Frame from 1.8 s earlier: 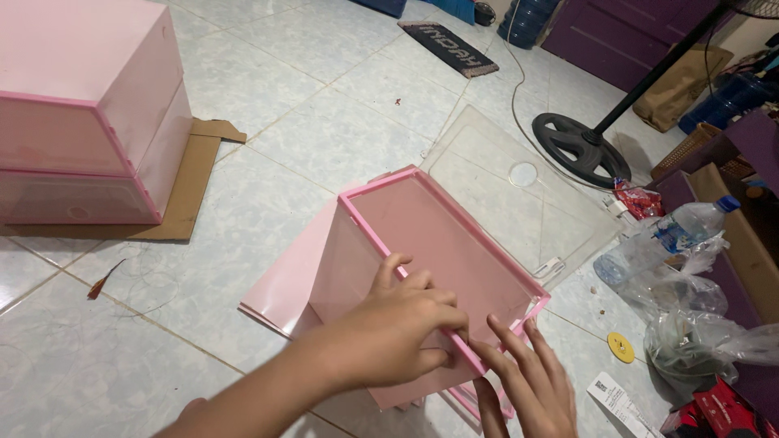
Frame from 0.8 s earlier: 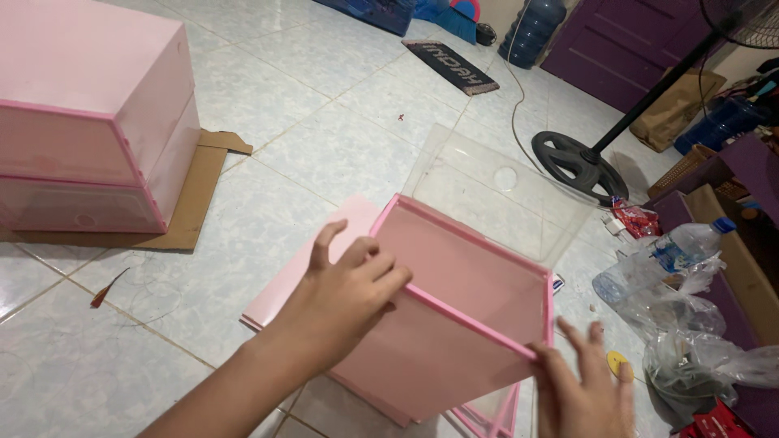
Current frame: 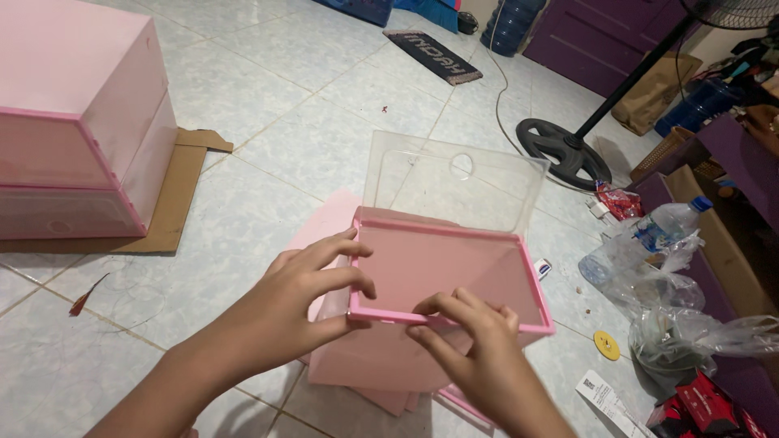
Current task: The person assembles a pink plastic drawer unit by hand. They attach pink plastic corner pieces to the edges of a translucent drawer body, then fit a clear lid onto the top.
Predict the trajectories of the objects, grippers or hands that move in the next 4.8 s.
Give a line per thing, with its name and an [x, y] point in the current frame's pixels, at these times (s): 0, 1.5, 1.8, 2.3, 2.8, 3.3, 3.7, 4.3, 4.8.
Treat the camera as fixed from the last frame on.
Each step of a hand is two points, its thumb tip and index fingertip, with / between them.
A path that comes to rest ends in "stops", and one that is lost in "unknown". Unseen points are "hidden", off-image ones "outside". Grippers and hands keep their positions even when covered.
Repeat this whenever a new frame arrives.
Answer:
pink frame with clear hinged lid: [443, 229] [474, 251] [469, 250] [446, 232] [445, 226] [450, 203] [453, 206] [442, 209] [438, 214]
translucent pink drawer body: [420, 316] [408, 304] [404, 303] [413, 311] [411, 313] [417, 311] [419, 310] [423, 313] [417, 308]
left hand: [347, 329]/[361, 297] [360, 325]/[349, 250] [364, 333]/[347, 246] [384, 203]/[369, 196] [361, 244]/[340, 206] [345, 349]/[367, 288] [347, 331]/[341, 311] [351, 337]/[349, 315] [371, 349]/[348, 322]
right hand: [414, 334]/[420, 318] [429, 326]/[429, 305] [421, 321]/[420, 304] [423, 335]/[420, 320] [422, 340]/[429, 329] [425, 325]/[419, 307] [412, 326]/[412, 311] [406, 333]/[411, 323] [393, 329]/[399, 314]

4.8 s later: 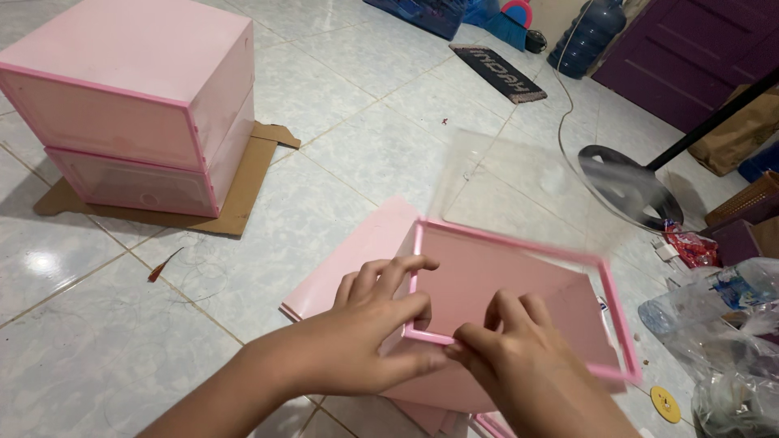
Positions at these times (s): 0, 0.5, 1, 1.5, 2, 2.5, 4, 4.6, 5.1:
pink frame with clear hinged lid: [516, 242] [510, 246] [514, 247] [507, 246] [513, 250] [513, 249] [497, 237] [494, 233] [491, 235]
translucent pink drawer body: [484, 333] [477, 332] [486, 332] [483, 333] [487, 338] [485, 338] [465, 323] [462, 320] [457, 318]
left hand: [439, 367]/[415, 335] [429, 340]/[420, 328] [439, 336]/[441, 323] [478, 351]/[472, 341] [471, 376]/[470, 345] [477, 370]/[501, 350] [469, 371]/[472, 331] [435, 338]/[440, 329] [542, 396]/[514, 354]
right hand: [455, 350]/[460, 336] [468, 361]/[466, 341] [495, 357]/[494, 345] [525, 375]/[537, 358] [535, 374]/[534, 365] [533, 374]/[536, 361] [505, 357]/[505, 350] [549, 382]/[563, 349] [539, 395]/[567, 344]

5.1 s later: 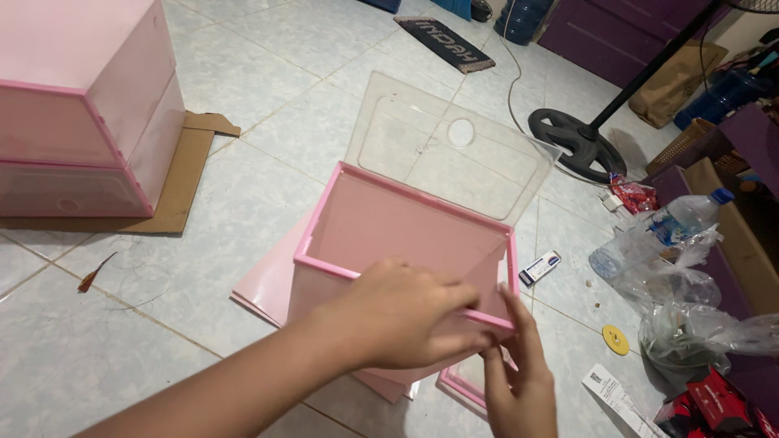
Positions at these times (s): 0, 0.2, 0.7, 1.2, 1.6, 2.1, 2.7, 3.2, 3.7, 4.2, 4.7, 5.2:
left hand: [478, 349]/[454, 313] [467, 323]/[461, 311] [466, 328]/[460, 313] [472, 334]/[450, 310] [457, 329]/[442, 307] [444, 333]/[436, 310] [430, 333]/[434, 308] [401, 327]/[394, 313] [363, 328]/[366, 300] [360, 315]/[360, 304] [495, 348]/[483, 332] [493, 346]/[486, 334]
right hand: [488, 349]/[512, 297] [480, 359]/[513, 315] [494, 346]/[498, 327] [503, 347]/[504, 343] [491, 337]/[516, 309] [481, 335]/[477, 317] [468, 344]/[474, 317] [453, 333]/[466, 318] [448, 326]/[462, 318] [473, 353]/[507, 304] [495, 363]/[538, 326] [493, 359]/[495, 344]

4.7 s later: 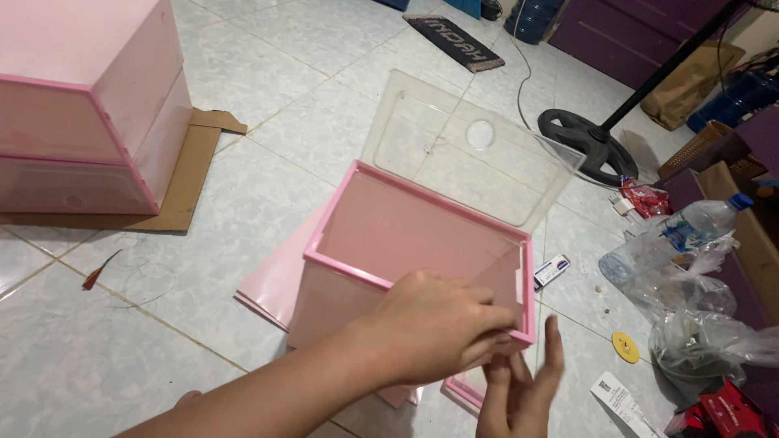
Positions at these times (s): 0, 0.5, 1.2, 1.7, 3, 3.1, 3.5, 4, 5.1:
pink frame with clear hinged lid: [444, 202] [441, 203] [441, 202] [443, 205] [434, 208] [436, 206] [433, 204] [433, 203] [475, 213]
left hand: [505, 350]/[492, 334] [503, 348]/[495, 336] [515, 349]/[501, 336] [506, 351]/[487, 345] [421, 345]/[415, 312] [422, 344]/[414, 316] [421, 346]/[416, 310] [388, 345]/[365, 309] [418, 316]/[443, 306]
right hand: [502, 364]/[546, 328] [500, 361]/[502, 345] [507, 361]/[511, 353] [510, 351]/[515, 325] [495, 344]/[503, 335] [470, 345]/[473, 330] [443, 335]/[446, 309] [429, 338]/[433, 310] [456, 352]/[460, 319]

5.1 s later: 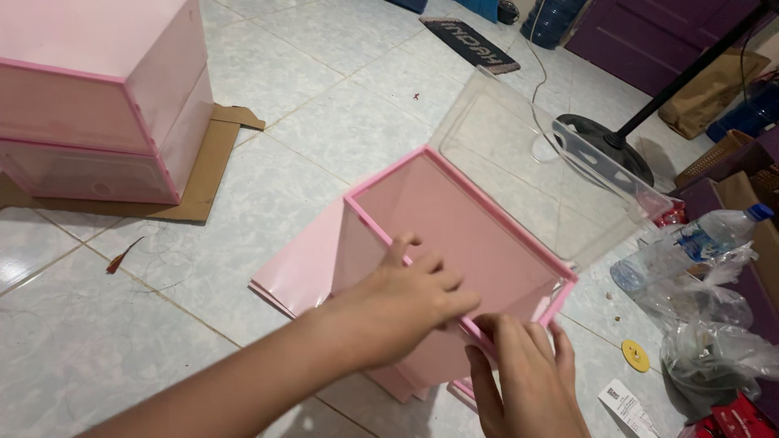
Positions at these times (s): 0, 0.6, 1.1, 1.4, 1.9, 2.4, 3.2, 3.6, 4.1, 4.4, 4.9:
pink frame with clear hinged lid: [499, 217] [485, 225] [485, 226] [486, 227] [484, 222] [485, 221] stops
translucent pink drawer body: [432, 282] [417, 280] stops
left hand: [440, 315]/[465, 306] [462, 368]/[460, 338] [468, 362]/[467, 351] [467, 367]/[468, 353] [466, 359]/[470, 352] [467, 363]/[483, 353] [477, 364]/[481, 360] [473, 363]/[480, 356] [473, 362]/[477, 354] [453, 351]/[457, 340] [426, 334]/[430, 311]
right hand: [474, 353]/[479, 321] [462, 368]/[515, 342] [469, 375]/[475, 359] [467, 374]/[477, 359] [468, 371]/[472, 366] [472, 372]/[472, 358] [478, 375]/[484, 365] [479, 370]/[484, 361] [488, 379]/[543, 362] [485, 372]/[499, 347] [482, 370]/[483, 345]

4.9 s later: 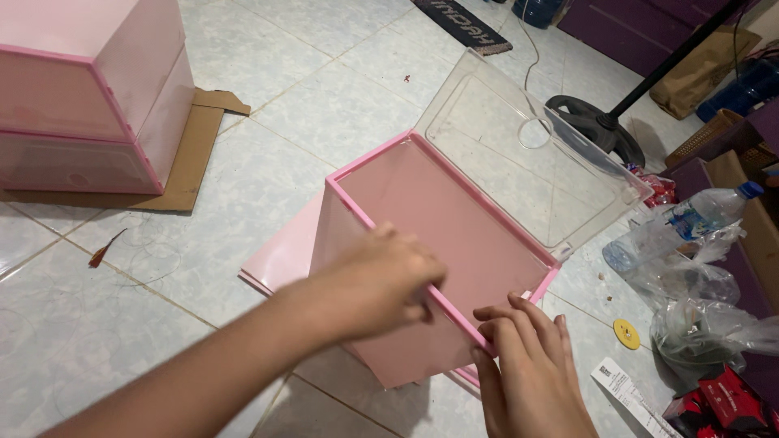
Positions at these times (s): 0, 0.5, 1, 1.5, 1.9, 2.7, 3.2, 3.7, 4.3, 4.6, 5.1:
pink frame with clear hinged lid: [486, 201] [485, 200] [482, 187] [485, 184] [487, 186] [470, 171] [479, 184] [459, 195] [446, 197] [431, 201] [434, 202]
translucent pink drawer body: [414, 263] [420, 262] [437, 271] [444, 265] [444, 267] [429, 269] [431, 280] [424, 300] [429, 300] [421, 298] [423, 298]
left hand: [422, 319]/[425, 296] [396, 298]/[400, 262] [419, 297]/[443, 266] [402, 283]/[405, 260] [426, 278]/[416, 269] [377, 259]/[379, 210] [372, 242]/[378, 190] [387, 211]/[387, 213] [393, 249]/[364, 256] [350, 267]/[354, 267] [345, 278]/[351, 274]
right hand: [479, 353]/[480, 328] [476, 361]/[474, 311] [509, 332]/[508, 293] [479, 329]/[496, 298] [422, 319]/[462, 278] [423, 284]/[430, 263] [436, 286]/[445, 291] [468, 289]/[473, 311] [455, 271]/[450, 249] [391, 288]/[407, 278] [377, 281]/[390, 268]

